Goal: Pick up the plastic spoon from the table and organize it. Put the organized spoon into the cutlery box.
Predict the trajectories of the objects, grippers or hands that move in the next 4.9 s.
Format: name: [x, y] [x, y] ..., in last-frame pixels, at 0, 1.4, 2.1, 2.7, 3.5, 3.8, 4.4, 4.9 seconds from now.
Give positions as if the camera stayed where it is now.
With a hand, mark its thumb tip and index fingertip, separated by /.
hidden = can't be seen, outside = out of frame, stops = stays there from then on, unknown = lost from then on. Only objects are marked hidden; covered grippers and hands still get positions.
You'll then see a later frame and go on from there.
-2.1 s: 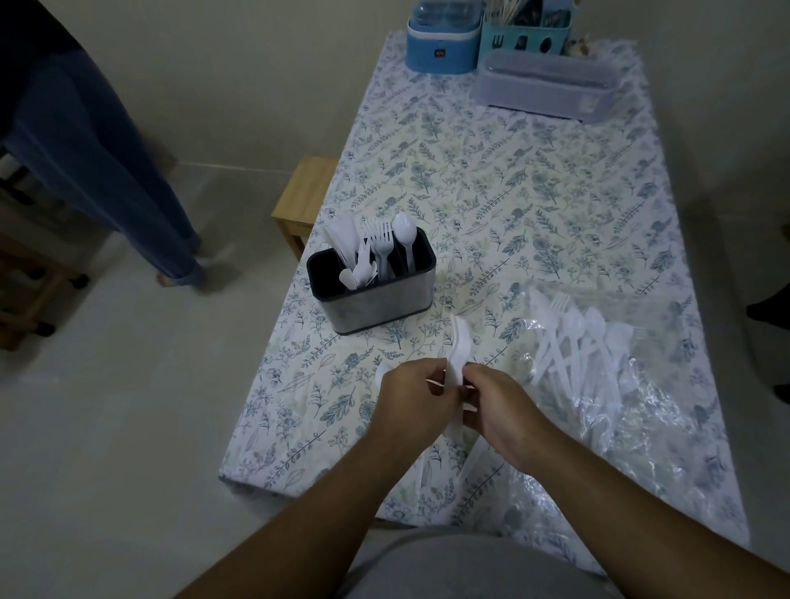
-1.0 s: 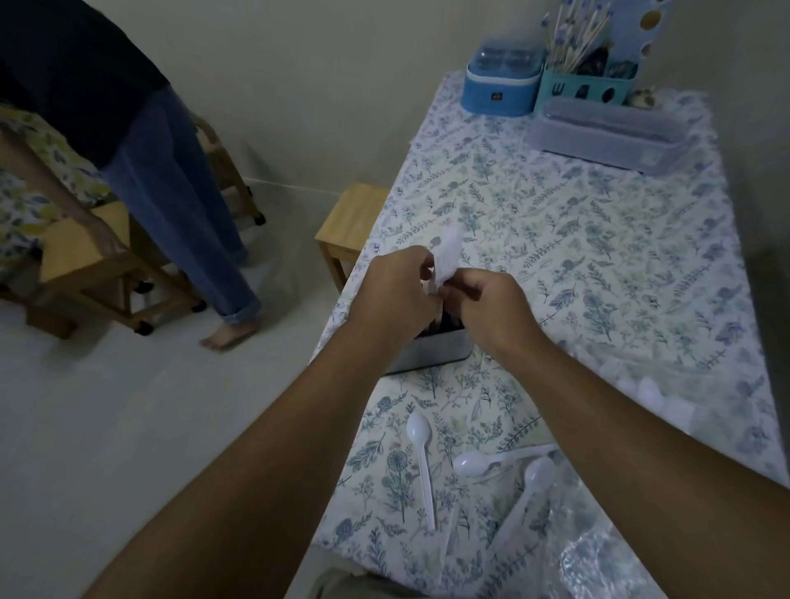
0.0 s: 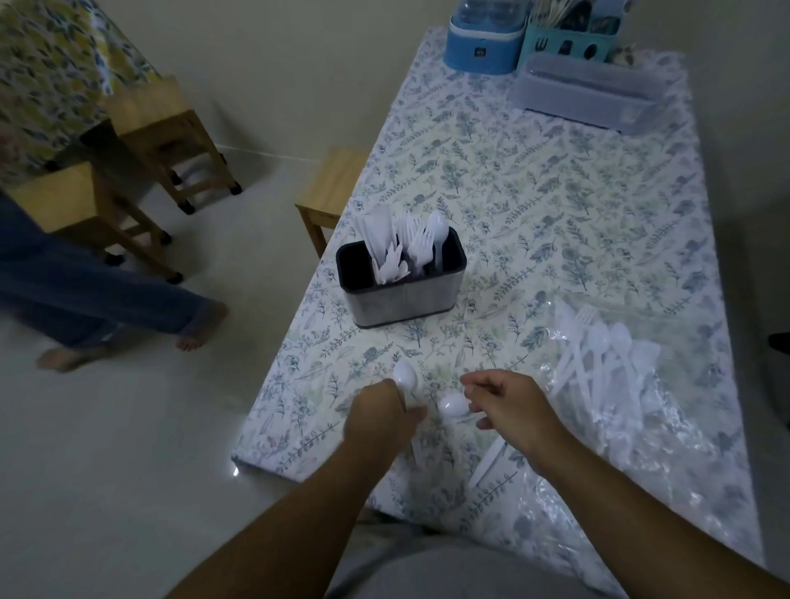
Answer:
white plastic spoon: [407, 401] hidden [500, 443] [540, 443] [497, 391] [483, 305] [451, 230] [443, 257]
white plastic spoon: [462, 405] [495, 382] [549, 425] [552, 453] [496, 391] [482, 306] [450, 231] [458, 253]
white plastic spoon: [490, 457] [490, 457] [516, 450] [540, 443] [498, 391] [484, 305] [452, 229] hidden
left hand: [423, 405]/[402, 407] [436, 384]/[441, 384] [500, 427]/[492, 424] [538, 450]/[537, 417] [496, 379]/[506, 371] [487, 300]/[487, 282] [441, 215]/[438, 207] [527, 386]/[526, 357]
right hand: [471, 388]/[461, 378] [511, 389]/[518, 418] [548, 439]/[538, 447] [549, 434]/[527, 428] [501, 393]/[497, 362] [486, 315]/[492, 292] [466, 236]/[471, 223] [565, 370]/[558, 357]

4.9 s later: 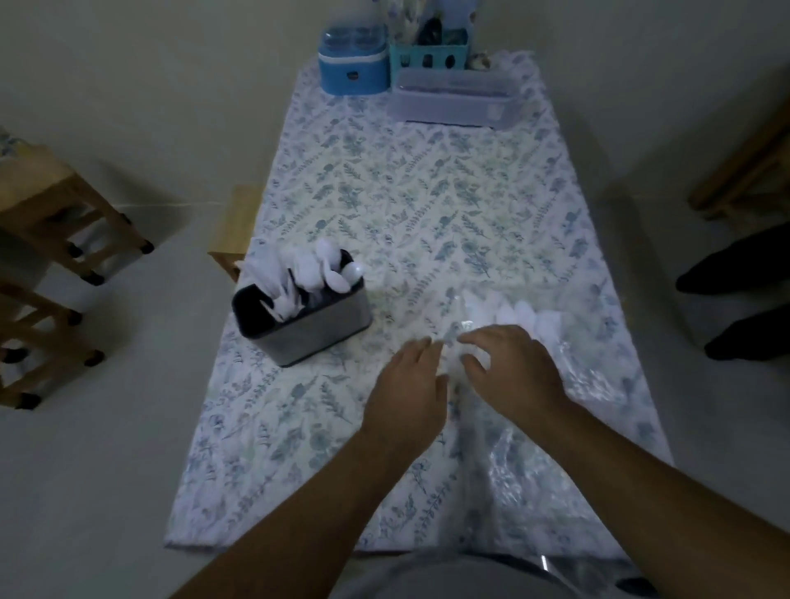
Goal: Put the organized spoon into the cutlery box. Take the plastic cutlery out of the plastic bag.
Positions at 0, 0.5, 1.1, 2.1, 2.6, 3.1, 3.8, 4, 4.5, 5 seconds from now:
clear plastic bag: [549, 414] [560, 395] [552, 388] [542, 387] [523, 394] [503, 399] [498, 389] [504, 394] [526, 410] [518, 420]
bunch of white plastic spoons and forks: [518, 321] [518, 321] [518, 321] [518, 321] [518, 321] [518, 321] [501, 363] [500, 366] [496, 393] [483, 396]
left hand: [442, 385]/[439, 357] [451, 420]/[475, 379] [446, 476]/[449, 430] [453, 502]/[457, 444] [422, 458]/[430, 443] [405, 410]/[419, 418] [423, 397]/[414, 368] [409, 388]/[409, 367] [419, 417]/[419, 411] [408, 426]/[397, 389]
right hand: [473, 361]/[467, 349] [536, 499]/[520, 443] [474, 462]/[476, 441] [500, 427]/[503, 429] [517, 401]/[522, 404] [509, 399]/[493, 361] [517, 372]/[516, 372] [526, 356]/[520, 355] [529, 376]/[523, 369] [512, 379]/[509, 376]

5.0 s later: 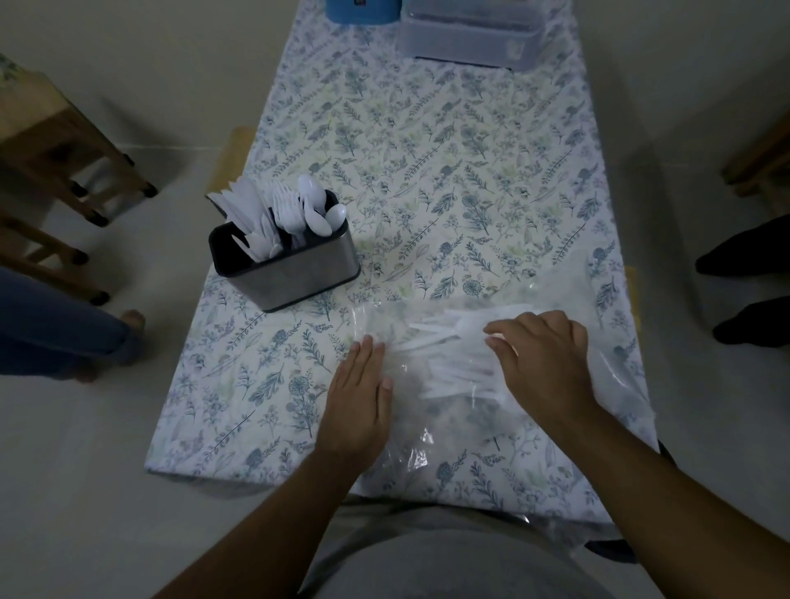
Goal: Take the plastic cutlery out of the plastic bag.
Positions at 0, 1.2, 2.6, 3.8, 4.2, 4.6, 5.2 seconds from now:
clear plastic bag: [494, 377] [493, 381] [500, 373] [515, 361] [512, 359] [514, 353] [521, 359]
bunch of white plastic spoons and forks: [463, 352] [434, 367] [425, 360] [447, 368] [461, 372] [468, 369] [423, 365]
left hand: [384, 376]/[378, 340] [383, 376]/[374, 337] [381, 361]/[370, 362] [444, 403]/[431, 340] [433, 383]/[430, 335] [432, 385]/[436, 345] [405, 385]/[394, 369]
right hand: [496, 337]/[493, 334] [472, 351]/[468, 342] [452, 379]/[448, 359] [461, 352]/[445, 357] [461, 341]/[447, 346] [459, 330]/[448, 330] [439, 344]/[438, 312]

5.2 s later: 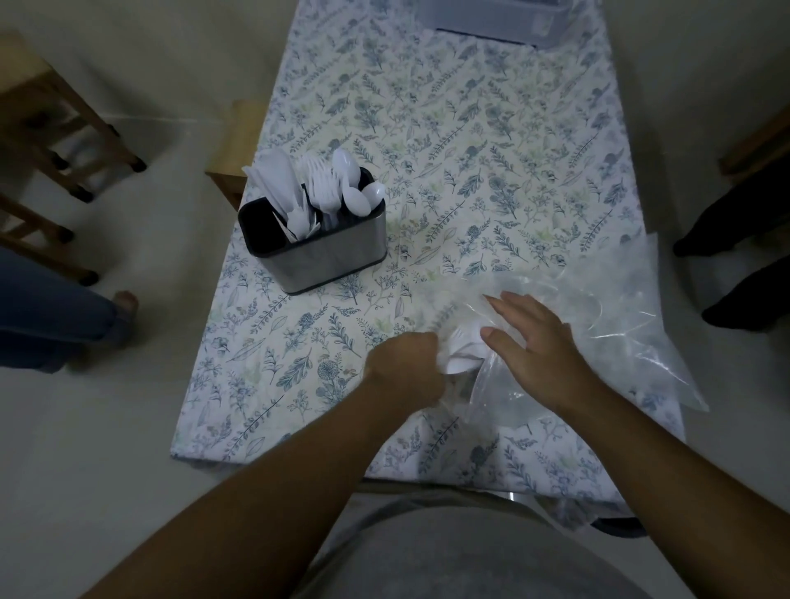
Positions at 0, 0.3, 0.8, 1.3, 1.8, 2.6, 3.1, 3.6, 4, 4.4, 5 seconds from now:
clear plastic bag: [568, 346] [567, 347] [564, 349] [559, 353] [552, 360] [583, 378] [564, 368] [572, 358] [549, 359] [555, 358] [558, 361]
bunch of white plastic spoons and forks: [459, 351] [374, 337] [362, 312] [355, 319] stops
bunch of white plastic knives: hidden hidden [552, 336] [552, 336] [497, 355] [509, 357] [491, 351] [479, 351] [471, 351] [456, 352] [468, 345]
left hand: [440, 371]/[428, 355] [359, 375]/[351, 376] [377, 346]/[329, 312] [432, 357]/[435, 366] [434, 341]/[416, 306] [467, 373]/[439, 328] [437, 383]/[434, 334] [437, 373]/[427, 324] [425, 359]/[408, 341] [418, 360]/[400, 350] [445, 362]/[450, 332]
right hand: [482, 330]/[477, 298] [469, 349]/[471, 307] [448, 362]/[455, 317] [442, 348]/[450, 316] [528, 359]/[521, 336] [538, 328]/[528, 323] [536, 340]/[531, 330] [519, 332]/[512, 331] [516, 360]/[510, 343] [477, 383]/[483, 364] [490, 358]/[503, 377]

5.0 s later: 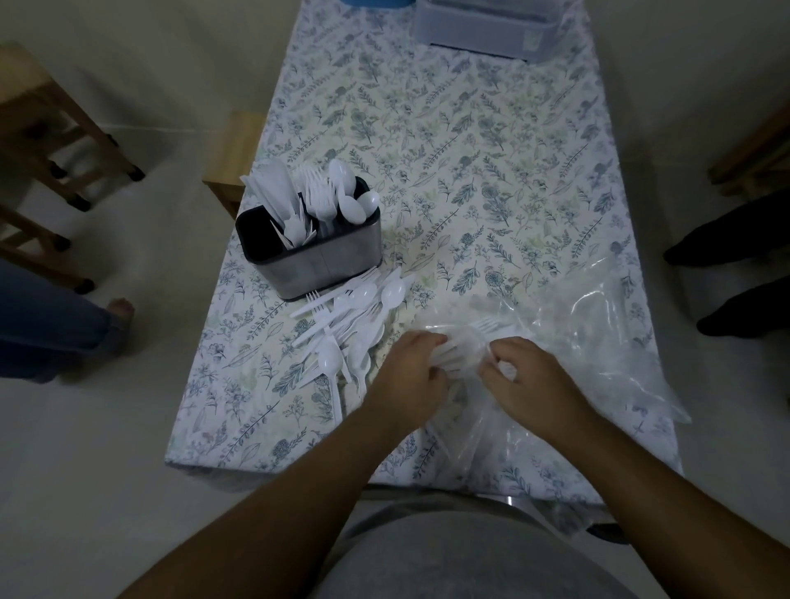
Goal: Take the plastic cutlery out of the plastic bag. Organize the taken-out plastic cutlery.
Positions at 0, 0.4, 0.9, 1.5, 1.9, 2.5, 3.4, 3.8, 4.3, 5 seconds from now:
clear plastic bag: [549, 364] [556, 355] [556, 349] [571, 330] [537, 325] [521, 334] stops
bunch of white plastic knives: [462, 350] [475, 353] [476, 338] [396, 337] [388, 318] [409, 339] [453, 349] [455, 352] [475, 357] [469, 359]
white plastic fork: hidden hidden hidden hidden hidden hidden hidden hidden [457, 335] [448, 352]
left hand: [440, 367]/[444, 337] [472, 364]/[441, 338] [464, 356]/[455, 342] [380, 369]/[374, 375] [385, 356]/[377, 378] [407, 372]/[401, 389] [417, 374]/[432, 387] [429, 376]/[447, 393] [415, 371]/[442, 379] [417, 371]/[420, 371]
right hand: [483, 363]/[496, 380] [500, 343]/[512, 362] [489, 335]/[490, 350] [471, 338]/[495, 303] [473, 381]/[455, 340] [431, 383]/[432, 348] [456, 355]/[444, 340] [433, 365]/[426, 362] [444, 355]/[440, 352] [444, 367]/[437, 362]

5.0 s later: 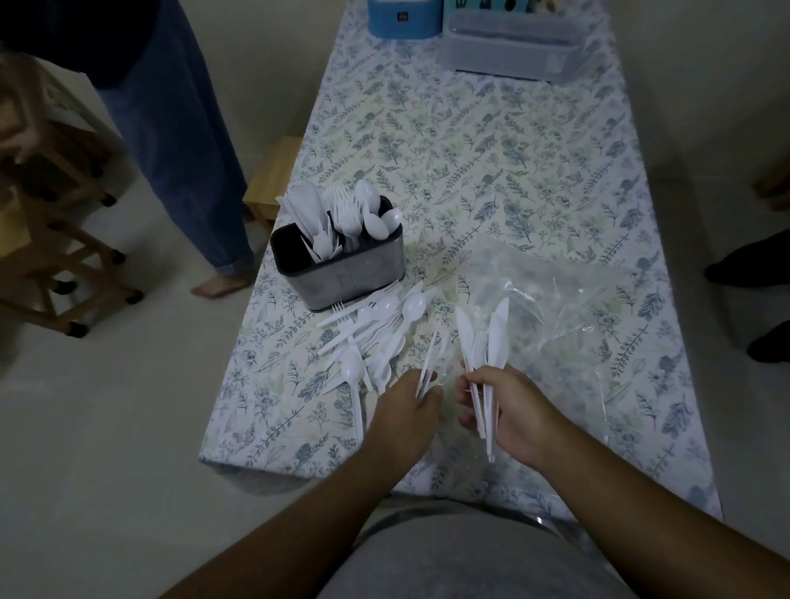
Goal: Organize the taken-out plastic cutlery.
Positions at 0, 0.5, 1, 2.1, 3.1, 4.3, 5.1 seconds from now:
bunch of white plastic knives: [485, 371] [475, 392] [466, 382] [515, 377] [481, 377] [495, 389] [499, 385]
white plastic fork: [466, 363] [457, 377] [436, 384] [423, 355] stops
left hand: [435, 381]/[438, 381] [445, 358]/[440, 353] [402, 342]/[406, 347] [444, 317]/[431, 313] [424, 365]/[423, 375] [373, 322]/[365, 325] [381, 334]/[363, 328]
right hand: [462, 378]/[455, 373] [443, 399]/[436, 382] [458, 379]/[444, 380] [489, 361]/[489, 392] [458, 356]/[445, 372] [460, 391]/[454, 389] [469, 391]/[460, 387]

